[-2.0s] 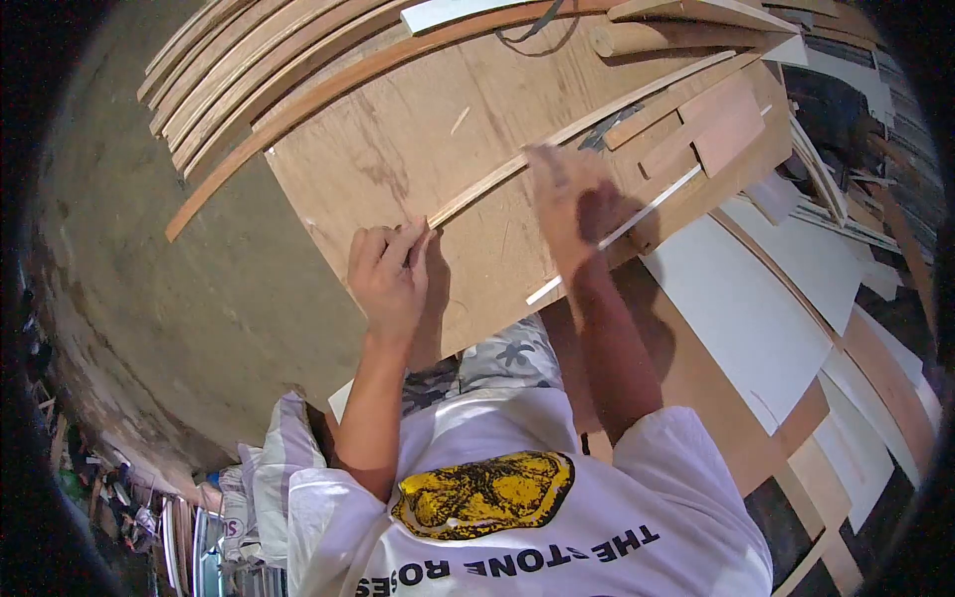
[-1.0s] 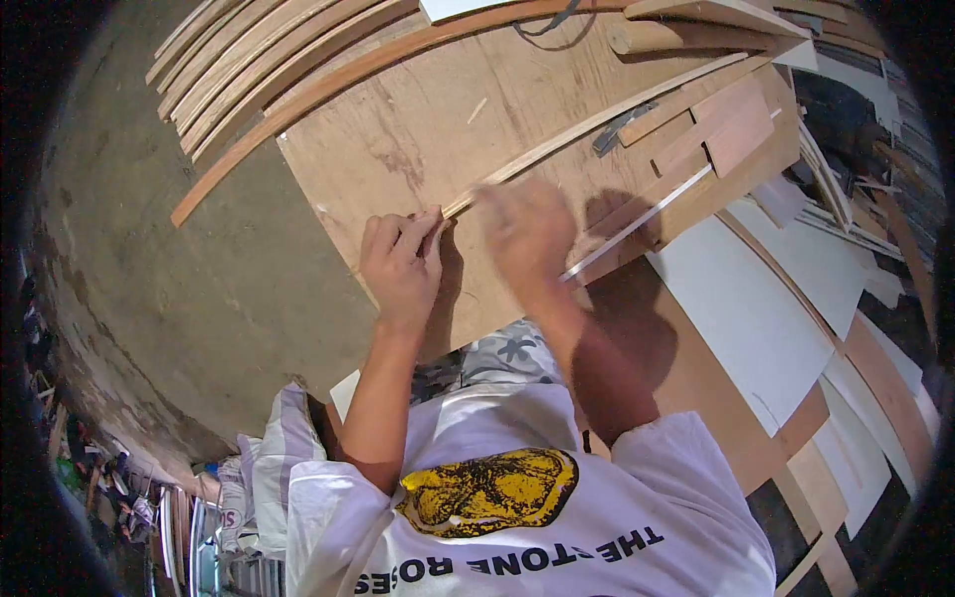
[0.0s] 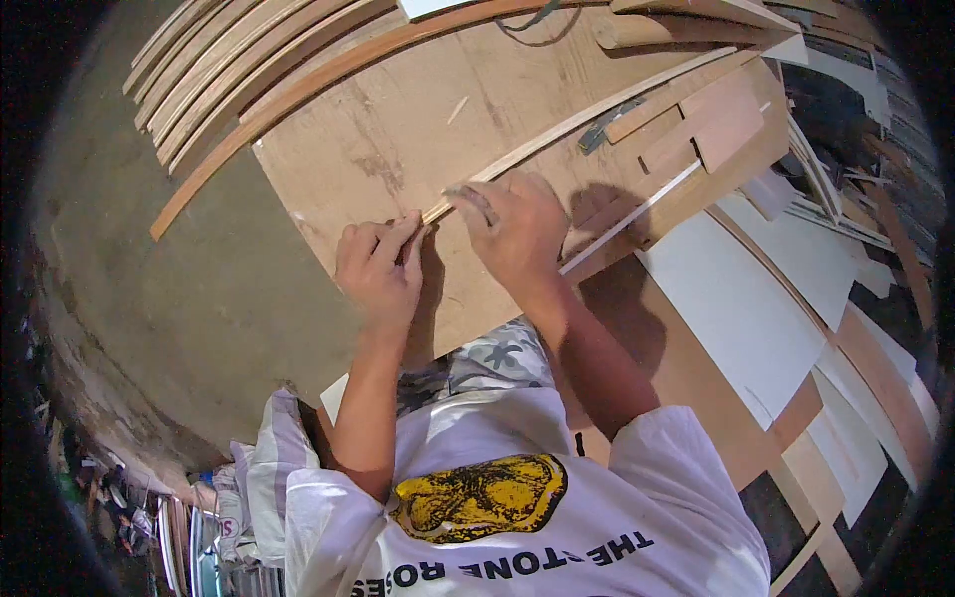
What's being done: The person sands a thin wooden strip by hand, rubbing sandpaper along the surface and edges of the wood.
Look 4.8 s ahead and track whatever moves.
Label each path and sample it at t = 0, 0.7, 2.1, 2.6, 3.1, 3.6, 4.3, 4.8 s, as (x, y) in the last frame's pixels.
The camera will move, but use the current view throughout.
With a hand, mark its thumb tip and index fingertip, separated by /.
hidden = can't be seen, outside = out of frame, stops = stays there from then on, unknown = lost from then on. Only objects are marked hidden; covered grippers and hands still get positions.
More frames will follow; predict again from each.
thin light wooden strip: (570, 124) (571, 125) (580, 124) (579, 125) (579, 125) (572, 130) (552, 140) (533, 147)
folded piece of sandpaper: (472, 201) (527, 168) (510, 178) (512, 191) (532, 177) (546, 160) (562, 153) (457, 232)
left hand: (419, 231)/(414, 218) (424, 228)/(416, 220) (419, 233)/(418, 221) (421, 247)/(428, 226) (421, 249)/(431, 227) (423, 251)/(432, 226) (405, 261)/(393, 244) (401, 264)/(392, 248)
right hand: (478, 201)/(475, 183) (516, 171)/(514, 158) (495, 178)/(502, 170) (520, 185)/(523, 181) (517, 175)/(527, 173) (540, 164)/(536, 147) (554, 157)/(563, 154) (451, 234)/(453, 216)

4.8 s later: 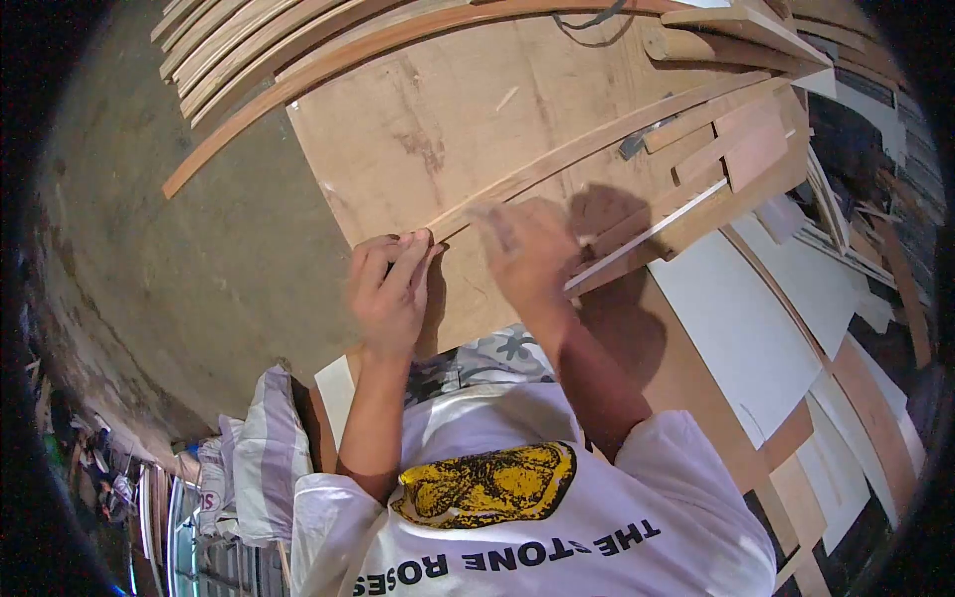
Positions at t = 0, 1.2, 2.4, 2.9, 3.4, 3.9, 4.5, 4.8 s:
thin light wooden strip: (582, 146) (582, 143) (580, 145) (580, 142) (582, 140) (630, 129) (722, 194) (820, 291)
folded piece of sandpaper: (492, 222) (536, 191) (504, 203) (463, 216) (487, 209) (516, 195) (689, 199) (780, 256)
left hand: (433, 248)/(428, 231) (430, 247)/(427, 227) (429, 238)/(420, 223) (418, 232)/(409, 216) (420, 230)/(410, 217) (424, 234)/(409, 221) (435, 344)/(427, 342) (510, 513)/(521, 544)
right hand: (486, 223)/(491, 205) (513, 199)/(518, 179) (492, 201)/(500, 189) (467, 211)/(464, 200) (491, 201)/(489, 188) (509, 203)/(515, 179) (662, 211)/(700, 142) (747, 278)/(808, 186)

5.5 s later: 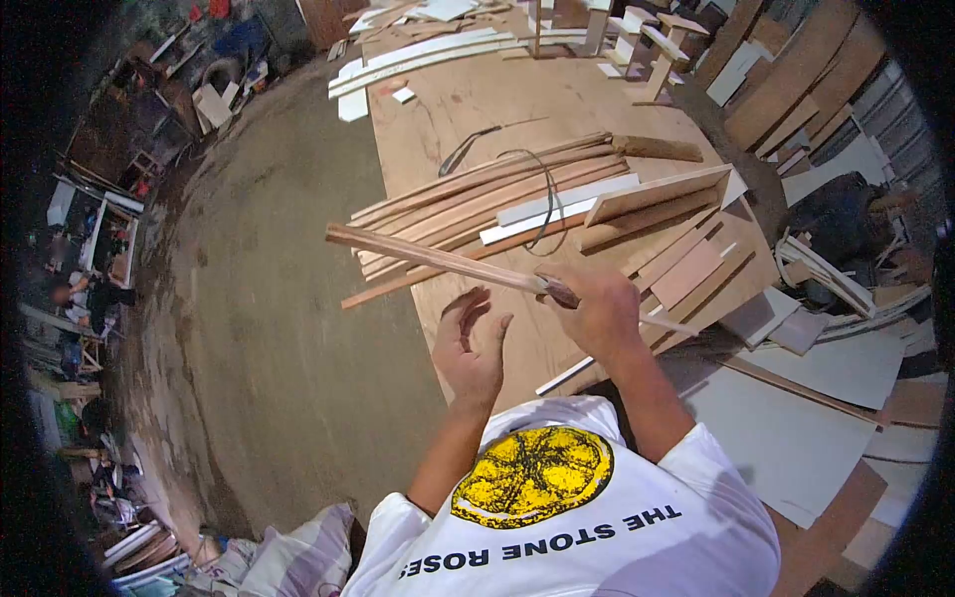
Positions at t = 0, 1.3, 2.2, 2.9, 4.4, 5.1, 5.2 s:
thin light wooden strip: (575, 296) (510, 268) (466, 359) (475, 347) (469, 350) stops
folded piece of sandpaper: (558, 291) (667, 244) (534, 304) (518, 309) (500, 341) (507, 335) (493, 334)
left hand: (502, 315)/(476, 290) (502, 277)/(515, 230) (488, 344)/(488, 329) (496, 332)/(489, 317) (486, 345)/(475, 339) stops
right hand: (547, 298)/(543, 270) (613, 226)/(663, 186) (523, 309)/(534, 287) (512, 313)/(518, 297) (500, 338)/(502, 330) (503, 339)/(503, 340) (491, 333)/(488, 331)

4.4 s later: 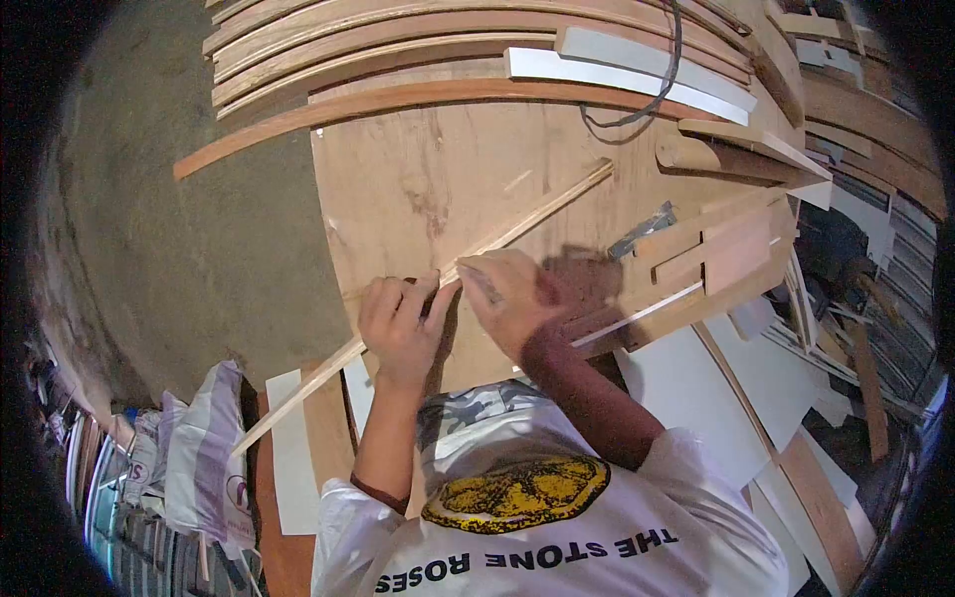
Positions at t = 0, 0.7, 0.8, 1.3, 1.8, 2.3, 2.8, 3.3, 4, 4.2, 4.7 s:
folded piece of sandpaper: (477, 279) (491, 263) (474, 278) (481, 271) (481, 279) (539, 230) (525, 233) (489, 269) (524, 249) (522, 250) (570, 219)
left hand: (453, 287)/(434, 279) (454, 285)/(433, 279) (450, 286)/(433, 282) (440, 296)/(423, 288) (438, 297)/(425, 284) (437, 296)/(424, 284) (437, 293)/(425, 285) (438, 294)/(426, 284) (398, 320)/(388, 306) (491, 272)/(488, 252) (489, 263)/(488, 247)
right hand: (480, 274)/(486, 256) (483, 274)/(479, 267) (472, 278)/(463, 265) (462, 273)/(465, 251) (472, 286)/(468, 264) (512, 249)/(513, 226) (511, 257)/(510, 227) (477, 273)/(470, 257) (512, 245)/(513, 233) (516, 246)/(514, 232) (564, 221)/(559, 208)

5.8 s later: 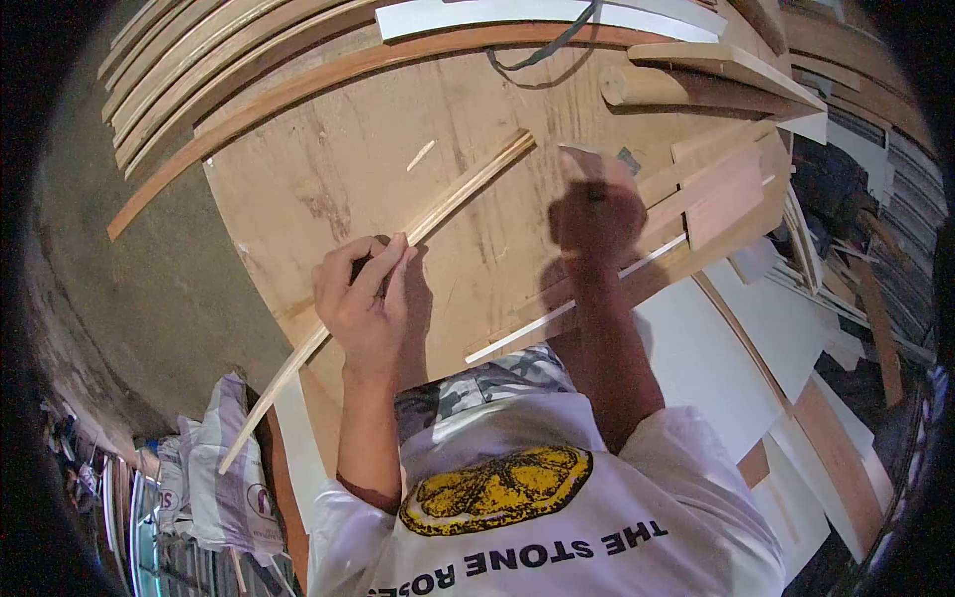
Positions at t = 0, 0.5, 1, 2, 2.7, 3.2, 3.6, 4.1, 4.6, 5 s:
thin light wooden strip: (364, 290) (362, 292) (354, 299) (349, 306) (352, 301) (347, 304) (348, 304) (349, 306) (340, 314) (335, 316)
folded piece of sandpaper: (582, 161) (495, 210) (510, 179) (493, 189) (478, 203) (518, 170) (484, 194) (464, 210) (462, 215) (431, 234)
left hand: (407, 252)/(398, 241) (422, 244)/(413, 234) (423, 245)/(411, 232) (424, 245)/(407, 233) (425, 246)/(409, 230) (424, 248)/(409, 232) (426, 247)/(409, 231) (423, 248)/(406, 233) (395, 273)/(375, 267) (395, 273)/(377, 268)
right hand: (560, 166)/(572, 170) (474, 207)/(487, 192) (490, 180)/(490, 173) (474, 200)/(486, 196) (465, 203)/(472, 193) (503, 188)/(510, 196) (484, 198)/(487, 182) (453, 215)/(468, 200) (469, 215)/(475, 206) (443, 237)/(443, 229)

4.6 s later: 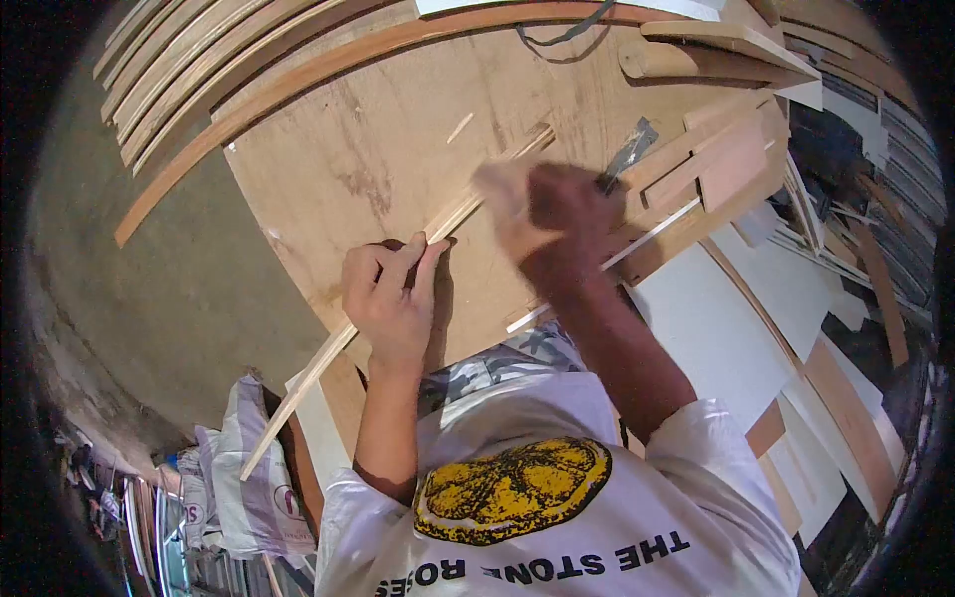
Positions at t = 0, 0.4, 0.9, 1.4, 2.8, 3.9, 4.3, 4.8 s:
folded piece of sandpaper: (500, 185) (474, 204) (525, 148) (443, 228) (446, 219) (436, 243) (448, 231) (421, 250)
left hand: (438, 247)/(420, 241) (439, 246)/(422, 241) (432, 248)/(418, 246) (434, 248)/(416, 247) (433, 249)/(418, 246) (427, 256)/(383, 234) (419, 257)/(381, 244) (386, 294)/(371, 276)
right hand: (507, 185)/(512, 176) (487, 207)/(487, 199) (518, 175)/(519, 158) (454, 196)/(455, 196) (453, 215)/(446, 203) (443, 235)/(444, 226) (443, 223)/(449, 213) (421, 241)/(422, 231)

